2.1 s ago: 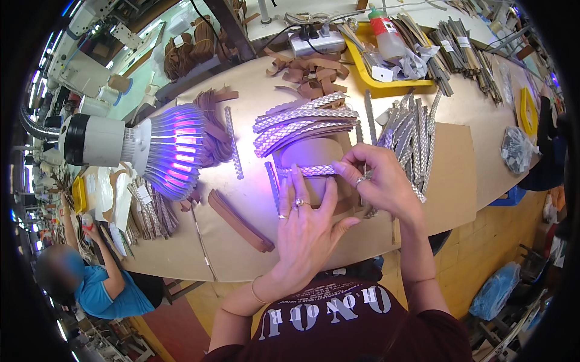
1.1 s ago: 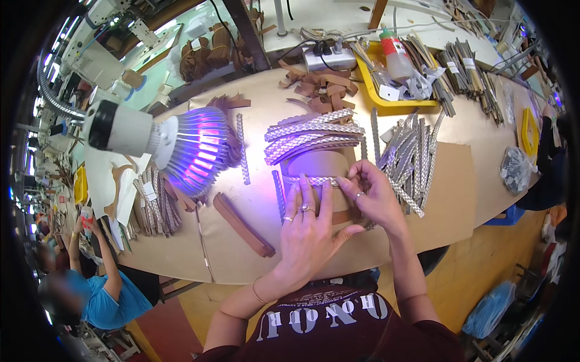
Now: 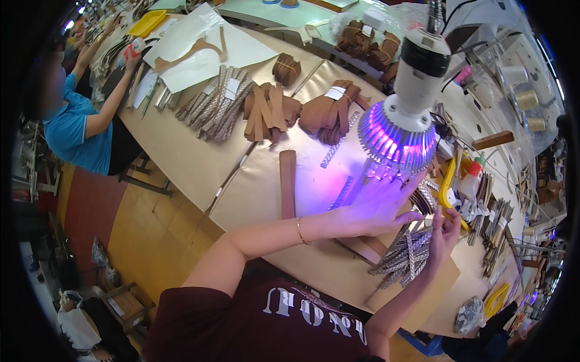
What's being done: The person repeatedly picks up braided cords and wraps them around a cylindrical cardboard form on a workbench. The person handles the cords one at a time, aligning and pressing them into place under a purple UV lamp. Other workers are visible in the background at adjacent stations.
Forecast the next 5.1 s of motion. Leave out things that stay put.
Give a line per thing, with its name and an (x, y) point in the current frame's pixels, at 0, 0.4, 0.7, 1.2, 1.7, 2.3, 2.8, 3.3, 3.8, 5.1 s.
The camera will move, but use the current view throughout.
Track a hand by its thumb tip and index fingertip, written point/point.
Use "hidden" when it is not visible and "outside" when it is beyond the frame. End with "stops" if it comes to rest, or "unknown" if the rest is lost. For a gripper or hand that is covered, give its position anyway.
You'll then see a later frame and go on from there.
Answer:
brown backing strip: (366, 243) (365, 239) (366, 241) (392, 216) (392, 216) (392, 216) (392, 216) (392, 216) (392, 216) (369, 210)
silver braided cord: hidden hidden hidden hidden hidden hidden hidden (434, 266) (438, 279) (384, 213)
left hand: (419, 219)/(423, 168) (350, 224)/(352, 212) (346, 227)/(345, 220) (340, 189)/(340, 174) (334, 201)/(338, 188) (348, 232)/(351, 225) (371, 262)/(379, 259) (408, 290)/(429, 276) (428, 275)/(429, 263) (365, 234)/(370, 216)
right hand: (439, 210)/(442, 212) (380, 254)/(389, 249) (378, 252)/(387, 253) (427, 243)/(428, 248) (428, 260)/(425, 265) (427, 259)/(436, 256) (434, 263)/(442, 268) (445, 266)/(438, 266) (440, 286)/(447, 276) (391, 212)/(399, 224)

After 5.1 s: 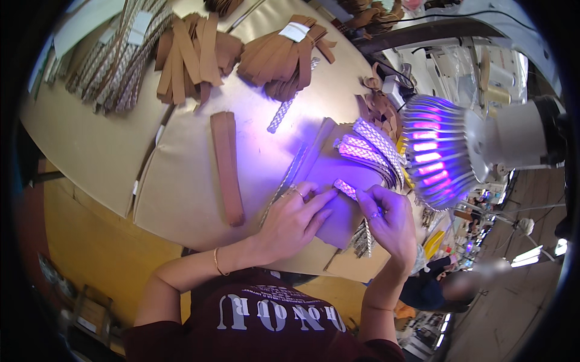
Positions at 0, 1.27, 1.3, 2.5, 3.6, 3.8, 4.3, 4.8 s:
silver braided cord: (350, 191) (350, 193) (350, 193) (345, 189) (363, 193) (356, 190) (346, 188) (341, 187)
left hand: (327, 214)/(332, 193) (333, 219)/(336, 188) (333, 219)/(336, 188) (321, 211)/(332, 181) (330, 225)/(345, 189) (329, 224)/(342, 190) stops
right hand: (361, 193)/(367, 203) (354, 192)/(362, 204) (354, 192)/(363, 206) (358, 196)/(363, 203) (385, 206)/(381, 207) (377, 202)/(370, 205) (357, 195)/(350, 202) (354, 191)/(338, 194)

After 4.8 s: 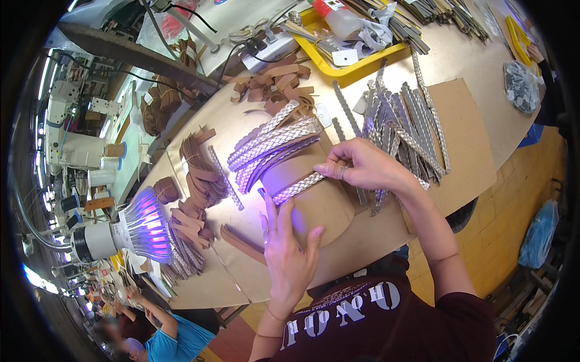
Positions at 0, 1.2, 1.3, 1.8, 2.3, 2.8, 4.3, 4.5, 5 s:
silver braided cord: (301, 186) (292, 201) (287, 203) (295, 202) (299, 199) (300, 200) (298, 198) (291, 182) (285, 165)
left hand: (321, 226)/(285, 199) (301, 236)/(272, 213) (313, 241)/(289, 218) (339, 238)/(309, 203) (348, 230)/(309, 200) (351, 232)/(313, 201) (354, 230)/(318, 199) (336, 235)/(293, 210) (341, 214)/(288, 175)
right hand: (317, 171)/(331, 174) (310, 189)/(324, 197) (308, 190)/(325, 195) (307, 192)/(329, 197) (310, 191)/(331, 190) (311, 189)/(333, 191) (322, 181)/(327, 189) (344, 155)/(343, 166) (341, 129)/(340, 140)

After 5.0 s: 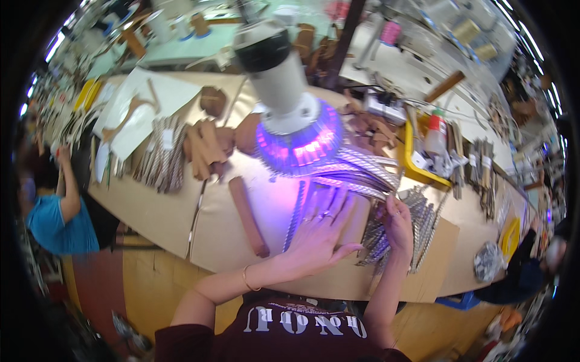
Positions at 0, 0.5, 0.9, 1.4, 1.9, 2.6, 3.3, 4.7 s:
brown backing strip: hidden (250, 217) (250, 217) (252, 218) (253, 221) (250, 224) (247, 222) (310, 236)
left hand: (359, 246)/(350, 194) (245, 192)/(230, 181) (247, 193)/(234, 179) (237, 189)/(232, 178) (238, 189)/(234, 185) (231, 189)/(227, 186) (229, 185)/(227, 182) (294, 229)/(283, 204)
right hand: (390, 196)/(380, 201) (403, 226)/(401, 228) (353, 235)/(359, 230) (252, 191)/(245, 179) (250, 193)/(243, 182) (241, 192)/(241, 184) (240, 187)/(238, 180) (350, 272)/(345, 249)

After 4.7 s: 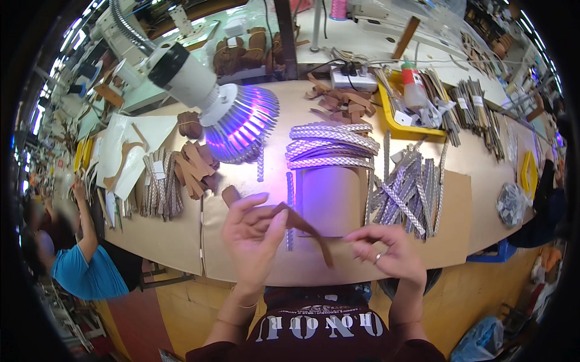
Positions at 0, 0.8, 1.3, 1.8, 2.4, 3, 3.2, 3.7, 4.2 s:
brown backing strip: (299, 222) (331, 200) (330, 194) stops
silver braided cord: hidden hidden hidden hidden hidden hidden hidden (430, 204) (328, 176)
left hand: (280, 218)/(264, 197) (293, 198)/(280, 188) (274, 179)/(262, 174) (251, 184)/(253, 185) (256, 183)/(252, 175) (327, 229)/(332, 224) (343, 241)/(349, 237) (344, 238)/(351, 233) (291, 173)/(288, 150)
right hand: (353, 250)/(343, 227) (366, 190)/(367, 184) (376, 184)/(381, 186) (394, 192)/(398, 193) (434, 198)/(438, 199) (432, 202)/(437, 205) (426, 198)/(433, 201) (440, 197)/(439, 199) (345, 187)/(340, 189)

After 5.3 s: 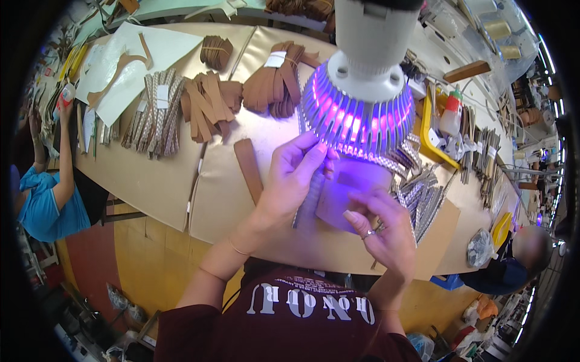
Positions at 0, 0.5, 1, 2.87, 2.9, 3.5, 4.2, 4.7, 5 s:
silver braided cord: (313, 188) (347, 188) (331, 178) (366, 184) (366, 184) (367, 182) (375, 189) (365, 189) (360, 189)
left hand: (327, 149)/(337, 142) (343, 195)/(359, 182) (350, 187)/(362, 153) (352, 214)/(350, 189) (352, 214)/(350, 189) (352, 209)/(349, 181) (338, 207)/(340, 183) (328, 206)/(330, 181) (329, 208)/(333, 179)
right hand: (347, 213)/(353, 195) (367, 190)/(376, 179) (375, 184)/(377, 165) (368, 181)/(384, 190) (368, 180)/(383, 190) (365, 176)/(379, 183) (389, 188)/(401, 197) (379, 192)/(389, 201) (372, 191)/(380, 199)

